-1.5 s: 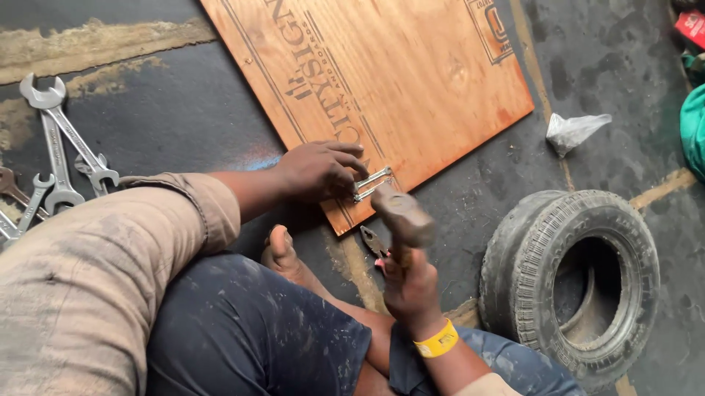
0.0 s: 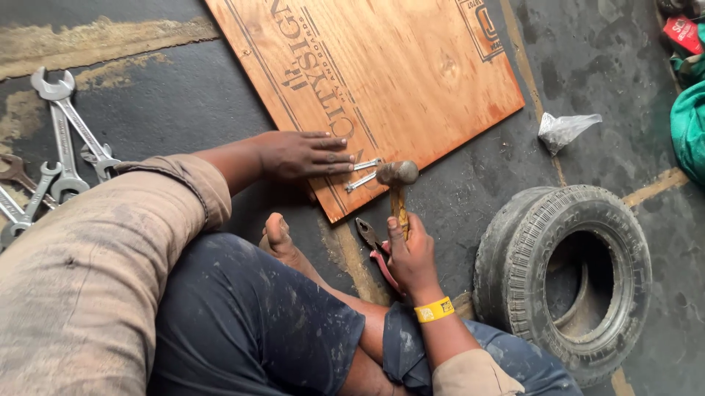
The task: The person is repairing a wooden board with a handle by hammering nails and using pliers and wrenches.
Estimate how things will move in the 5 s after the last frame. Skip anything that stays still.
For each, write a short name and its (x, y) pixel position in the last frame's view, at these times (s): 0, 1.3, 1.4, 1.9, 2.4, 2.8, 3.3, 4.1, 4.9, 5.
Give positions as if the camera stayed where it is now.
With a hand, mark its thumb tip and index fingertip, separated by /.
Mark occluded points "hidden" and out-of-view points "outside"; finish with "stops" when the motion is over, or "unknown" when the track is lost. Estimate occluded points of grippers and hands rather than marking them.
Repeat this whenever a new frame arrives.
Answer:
wooden board: (363, 72) (359, 55) (360, 63) (388, 59) (394, 67) (392, 70) (383, 74) (376, 74) stops
hammer with wooden handle: (398, 189) (394, 185) (426, 182) (441, 195) hidden hidden hidden (418, 198) stops
left hand: (315, 172)/(352, 164) (306, 113)/(299, 120) (310, 106)/(303, 111) (342, 46)/(341, 66) (342, 53)/(344, 79) (329, 59)/(327, 79) (330, 56)/(331, 79) (299, 105)/(295, 115) (298, 103)/(292, 113) (296, 102)/(290, 111)
right hand: (391, 216)/(391, 222) (385, 219)/(389, 222) (411, 209)/(411, 219) (438, 207)/(445, 207) (442, 159)/(405, 134) (424, 164)/(406, 147) (405, 172)/(386, 155) (364, 178)/(358, 178) stops

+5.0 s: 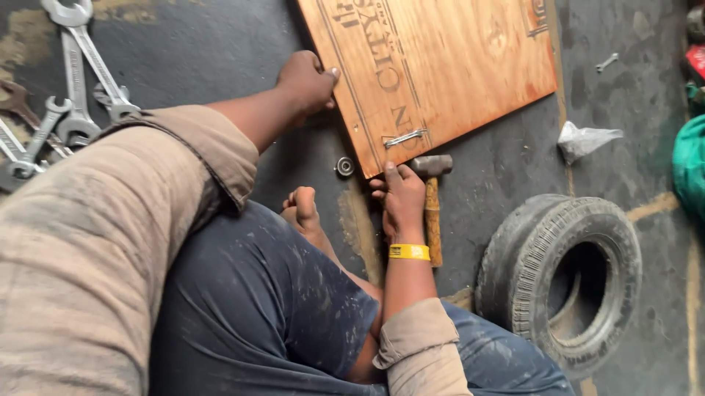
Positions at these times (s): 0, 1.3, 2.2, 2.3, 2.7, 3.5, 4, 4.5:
wooden board: (430, 61) (431, 32) (437, 27) stops
hammer with wooden handle: (432, 196) (432, 196) (446, 187) (439, 184) (435, 201) (430, 200) (405, 183) (463, 176)
left hand: (336, 66)/(326, 74) (322, 84)/(320, 93) (365, 159)/(366, 153) (366, 161)/(363, 152) (368, 163)/(359, 150) (366, 162)/(361, 152) (367, 165)/(361, 154) (359, 161)/(361, 152)
right hand: (389, 160)/(380, 163) (364, 181)/(362, 189) (446, 211)/(448, 217) (429, 211)/(430, 210) (417, 219)/(422, 211) (411, 217)/(422, 203) (403, 211)/(413, 196) (456, 204)/(471, 197)

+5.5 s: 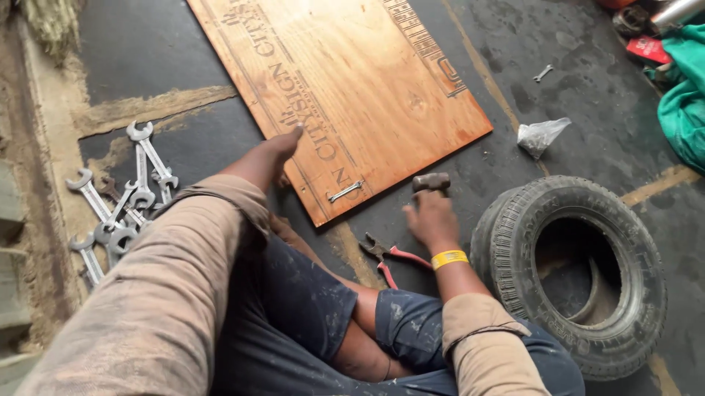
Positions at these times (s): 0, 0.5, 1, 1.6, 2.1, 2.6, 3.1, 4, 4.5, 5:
wooden board: (336, 82) (345, 79) (306, 77) (331, 83) stops
hammer with wooden handle: (431, 190) (436, 209) stops
small silver wrench: (543, 74) (543, 74) (543, 74) (543, 74) (536, 114) (485, 165) (348, 174) (322, 188) stops
left hand: (303, 126)/(294, 153) (309, 130)/(299, 146) (275, 147)/(265, 161) (277, 150)/(269, 143) (334, 124)/(316, 114) (340, 119)/(329, 118) (331, 159)/(319, 155) (313, 162)/(301, 157) (329, 185)/(329, 128) (337, 182)/(338, 134)
right hand: (409, 210)/(424, 194) (333, 238)/(345, 217) (347, 226)/(358, 216) (525, 106)/(554, 99) (525, 112)/(525, 115) (475, 169)/(495, 156) (362, 161)/(362, 162) (365, 159)/(366, 157) (392, 171)/(388, 170) (462, 162)/(475, 153)

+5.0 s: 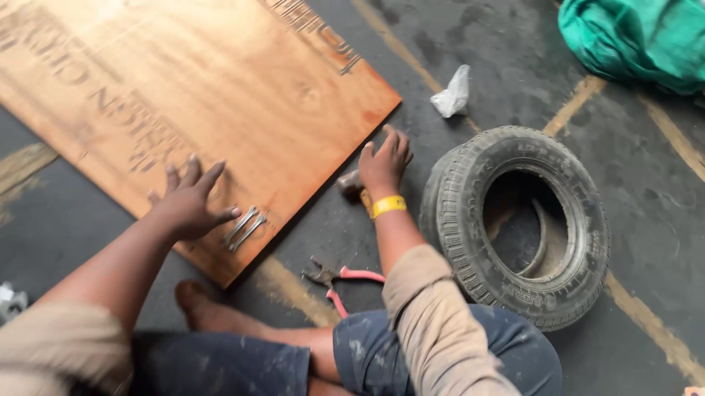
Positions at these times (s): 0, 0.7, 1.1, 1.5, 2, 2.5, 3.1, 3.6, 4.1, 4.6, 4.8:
small plastic bag of nails: (452, 95) (415, 115) (400, 153) (390, 151) (393, 145) (393, 148) (379, 145) (369, 139) (383, 134) stops
small nail: hidden hidden hidden hidden hidden hidden hidden hidden (240, 184) (237, 202) (236, 202)
left hand: (239, 217)/(220, 159) (213, 205)/(192, 150) (213, 203)/(193, 146) (209, 201)/(186, 143) (210, 214)/(189, 152) (206, 212)/(187, 157) (217, 207)/(220, 184) (216, 204)/(224, 195) (225, 218)/(231, 198) (227, 198)/(231, 194) (230, 202)/(235, 199)
right hand: (374, 140)/(384, 126) (422, 133)/(418, 127) (418, 143)/(416, 143) (391, 155)/(405, 136) (412, 129)/(401, 125) (405, 142)/(410, 145) (377, 154)/(383, 147) (369, 148)/(375, 144) (242, 188)/(242, 172) (243, 202)/(244, 196) (243, 203)/(243, 197)

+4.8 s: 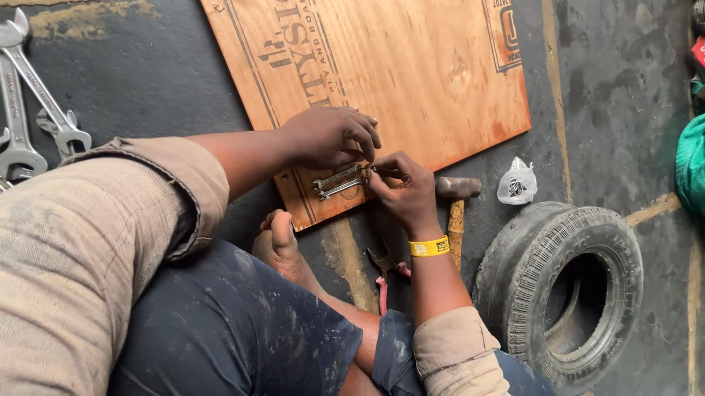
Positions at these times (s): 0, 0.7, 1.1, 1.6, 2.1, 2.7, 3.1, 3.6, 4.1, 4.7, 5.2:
hammer with wooden handle: (457, 211) (457, 211) (457, 211) (459, 198) (460, 195) (461, 196) (463, 197) (463, 197) (464, 199) (425, 207) (404, 210)
small nail: (367, 167) (375, 172) (372, 170) (369, 172) (368, 167) (370, 166) (373, 168) (374, 168) (375, 172) (374, 183) (375, 181)
left hand: (359, 161)/(366, 162) (369, 177)/(380, 166) (364, 178)/(368, 171) (362, 174)/(365, 171) (362, 173)/(364, 169) (364, 174)/(366, 171) (366, 175)/(367, 172) (368, 176)/(370, 172) (367, 176)/(369, 173) (360, 178)/(370, 179) (360, 179)/(371, 180)
right hand: (373, 172)/(378, 167) (379, 173)/(379, 161) (435, 176)/(438, 168) (451, 234)/(467, 224) (450, 222)/(467, 209) (452, 221)/(468, 209) (453, 222)/(470, 208) (452, 223)/(470, 210) (452, 223)/(470, 210) (429, 235)/(430, 221) (410, 238)/(421, 221)

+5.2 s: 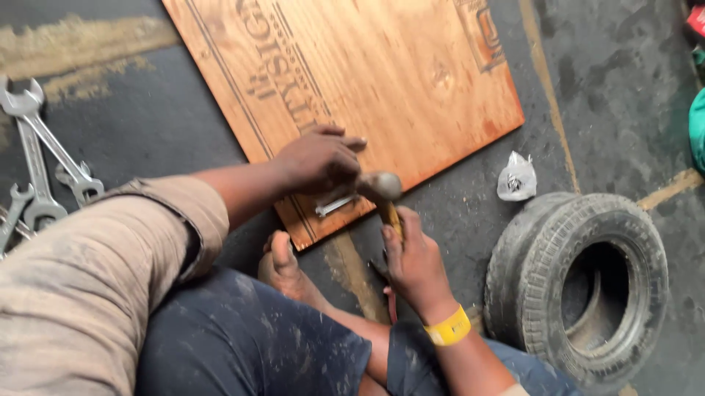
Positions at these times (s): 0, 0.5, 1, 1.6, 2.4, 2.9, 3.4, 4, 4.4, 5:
hammer with wooden handle: (384, 201) (393, 198) (420, 197) (387, 191) (469, 214) (396, 194) (456, 204) (404, 183) (440, 181) (345, 217)
left hand: (343, 178)/(353, 179) (338, 180)/(349, 178) (334, 180)/(352, 176) (342, 175)/(349, 171) (329, 145)/(357, 122) (322, 187)/(323, 90) (309, 189)/(324, 93) (310, 180)/(324, 93) (299, 176)/(313, 125) (259, 183)/(266, 82)
right hand: (393, 227)/(402, 209) (395, 228)/(403, 209) (412, 228)/(421, 209) (388, 215)/(396, 198) (454, 247)/(463, 221) (400, 226)/(405, 204) (415, 230)/(419, 212) (402, 210)/(408, 192) (431, 202)/(428, 200) (347, 250)/(355, 224)

